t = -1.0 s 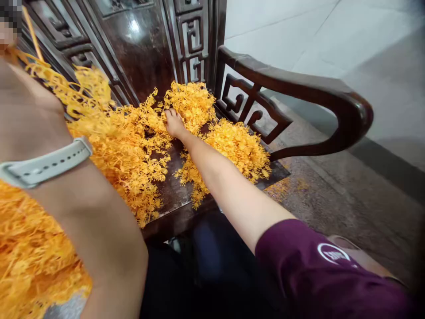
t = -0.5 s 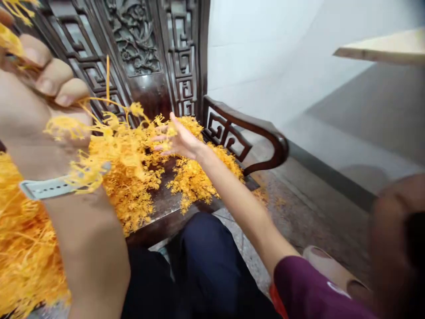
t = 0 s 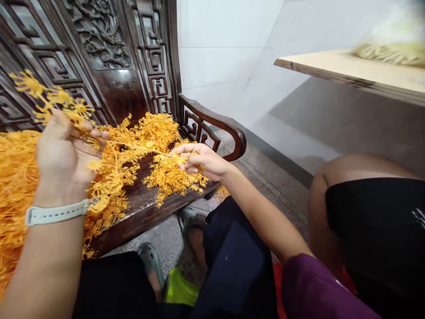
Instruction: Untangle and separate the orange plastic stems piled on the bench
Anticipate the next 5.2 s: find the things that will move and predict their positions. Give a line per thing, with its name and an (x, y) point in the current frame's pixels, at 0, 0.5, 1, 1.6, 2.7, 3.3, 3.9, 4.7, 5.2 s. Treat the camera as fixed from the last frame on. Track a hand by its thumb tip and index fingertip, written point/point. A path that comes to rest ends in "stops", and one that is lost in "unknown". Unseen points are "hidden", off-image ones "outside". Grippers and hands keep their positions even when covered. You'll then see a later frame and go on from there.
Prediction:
orange plastic branched stem: (106, 149) (179, 146) (166, 174) (154, 200) (154, 210) (163, 194) (163, 193) (162, 193) (165, 190)
left hand: (65, 112)/(74, 119) (140, 154)/(138, 161) (129, 150)/(138, 156) (167, 179)/(159, 193) (167, 175)/(167, 179) (180, 171)/(179, 177) (173, 162)/(167, 173) (165, 161)/(160, 172) (168, 161)/(164, 173)
right hand: (185, 164)/(171, 155) (212, 141)/(210, 128) (175, 171)/(168, 169) (157, 163)/(167, 168) (176, 156)/(175, 160) (172, 155)/(177, 163) (169, 143)/(179, 151) (165, 138)/(171, 153) (160, 154)/(166, 158)

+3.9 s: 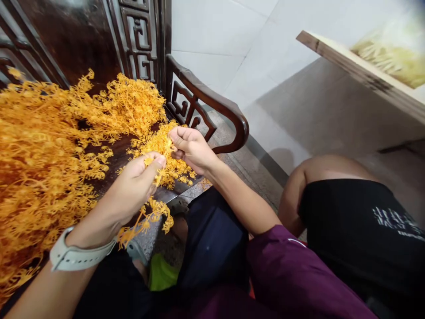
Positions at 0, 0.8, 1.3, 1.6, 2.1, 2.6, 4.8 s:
orange plastic branched stem: (151, 202) (150, 203) (154, 197) (157, 219) (142, 208) (142, 205) hidden
left hand: (165, 157)/(156, 172) (152, 154)/(145, 171) (157, 155)/(151, 171) (162, 170)/(152, 194) (143, 161)/(143, 177) (146, 162)/(144, 180) unknown
right hand: (160, 129)/(173, 141) (153, 120)/(161, 142) (145, 145)/(153, 150) (184, 111)/(185, 118) (171, 120)/(179, 127) (170, 118)/(178, 127) (178, 135)/(178, 131)

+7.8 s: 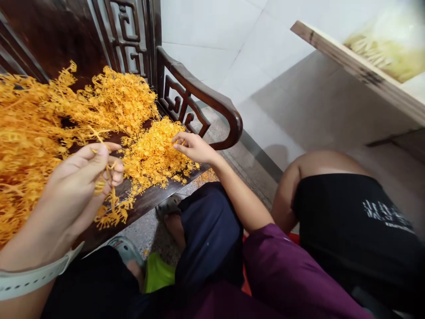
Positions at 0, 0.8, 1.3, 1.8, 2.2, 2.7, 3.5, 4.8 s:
orange plastic branched stem: (112, 191) (138, 200) (133, 193) (108, 201) (120, 165) (115, 259) (136, 178) (116, 190)
left hand: (116, 150)/(120, 148) (136, 149)/(130, 148) (115, 150)/(112, 149) (119, 152)/(110, 161) (129, 163)/(129, 166) (125, 169)/(126, 174) (139, 163)/(125, 153) (86, 158)/(112, 166)
right hand: (173, 144)/(173, 144) (131, 183)/(128, 176) (112, 184)/(112, 176) (107, 168)/(115, 153) (116, 163)/(133, 151) (183, 124)/(184, 124) (144, 172)/(141, 171) (109, 177)/(134, 175)

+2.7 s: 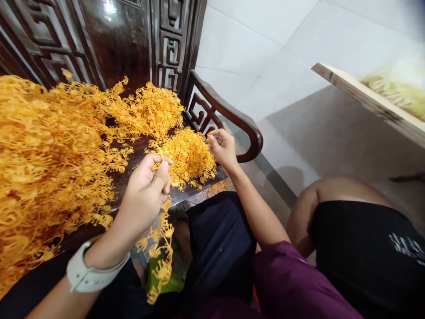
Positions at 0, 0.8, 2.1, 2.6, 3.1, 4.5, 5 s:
orange plastic branched stem: (161, 232) (176, 172) (163, 178) (166, 181) (171, 203) (174, 188) (173, 216)
left hand: (173, 162)/(171, 166) (179, 160)/(170, 150) (155, 148)/(160, 159) (176, 179)/(169, 186) (174, 177)/(167, 181) (173, 172)/(147, 185) (180, 184)/(146, 198)
right hand: (209, 133)/(209, 133) (183, 167)/(181, 166) (163, 166)/(174, 169) (171, 163)/(184, 165) (182, 164)/(175, 164) (171, 162)/(175, 152) (191, 146)/(200, 141)

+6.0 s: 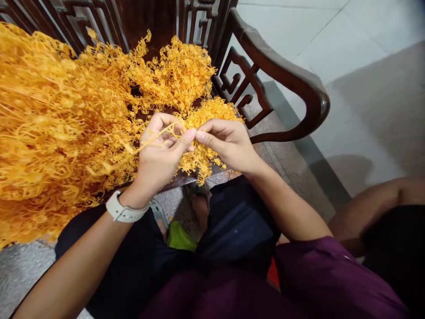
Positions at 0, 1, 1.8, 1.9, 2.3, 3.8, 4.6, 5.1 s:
orange plastic branched stem: (176, 137) (164, 143) (172, 138) (169, 136) (165, 133) (178, 136) (179, 141) (181, 133)
left hand: (205, 132)/(180, 132) (178, 137)/(164, 125) (182, 123)/(165, 122) (184, 127)/(167, 125) (186, 114)/(166, 114) (195, 134)/(181, 125) (185, 125)/(173, 120) (189, 126)/(179, 121)
right hand: (193, 142)/(195, 145) (234, 94)/(234, 105) (197, 121)/(203, 133) (193, 128)/(196, 142) (188, 120)/(193, 133) (213, 112)/(212, 121) (213, 111)/(222, 111) (196, 137)/(201, 138)

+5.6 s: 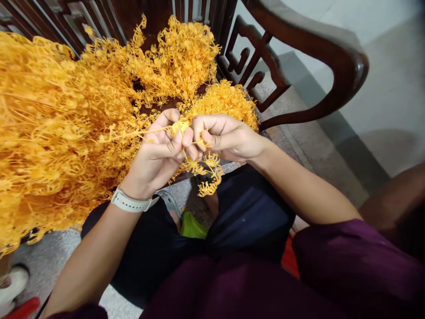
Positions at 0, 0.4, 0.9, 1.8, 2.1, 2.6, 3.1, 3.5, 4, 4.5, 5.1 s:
orange plastic branched stem: (183, 137) (170, 128) (179, 124) (167, 146) (171, 138) (180, 138) (176, 129) (173, 129) (180, 134) (180, 130) (169, 154)
small orange plastic sprig: hidden hidden hidden hidden hidden hidden hidden hidden hidden (193, 121) (189, 84)
left hand: (193, 137)/(177, 120) (164, 106)/(156, 103) (178, 109)/(168, 107) (169, 113)/(155, 104) (167, 103)/(166, 103) (188, 112)/(195, 93) (189, 113)/(180, 109) (185, 117)/(174, 110) (192, 123)/(186, 116) (194, 112)/(185, 114) (162, 110)/(155, 102)
right hand: (211, 142)/(208, 144) (211, 101)/(215, 97) (206, 118)/(204, 122) (226, 112)/(226, 122) (211, 96)/(214, 96) (192, 125)/(192, 135) (195, 115)/(201, 123) (202, 98)/(204, 102) (218, 88)/(218, 91) (192, 111)/(200, 119) (178, 69)/(192, 90)

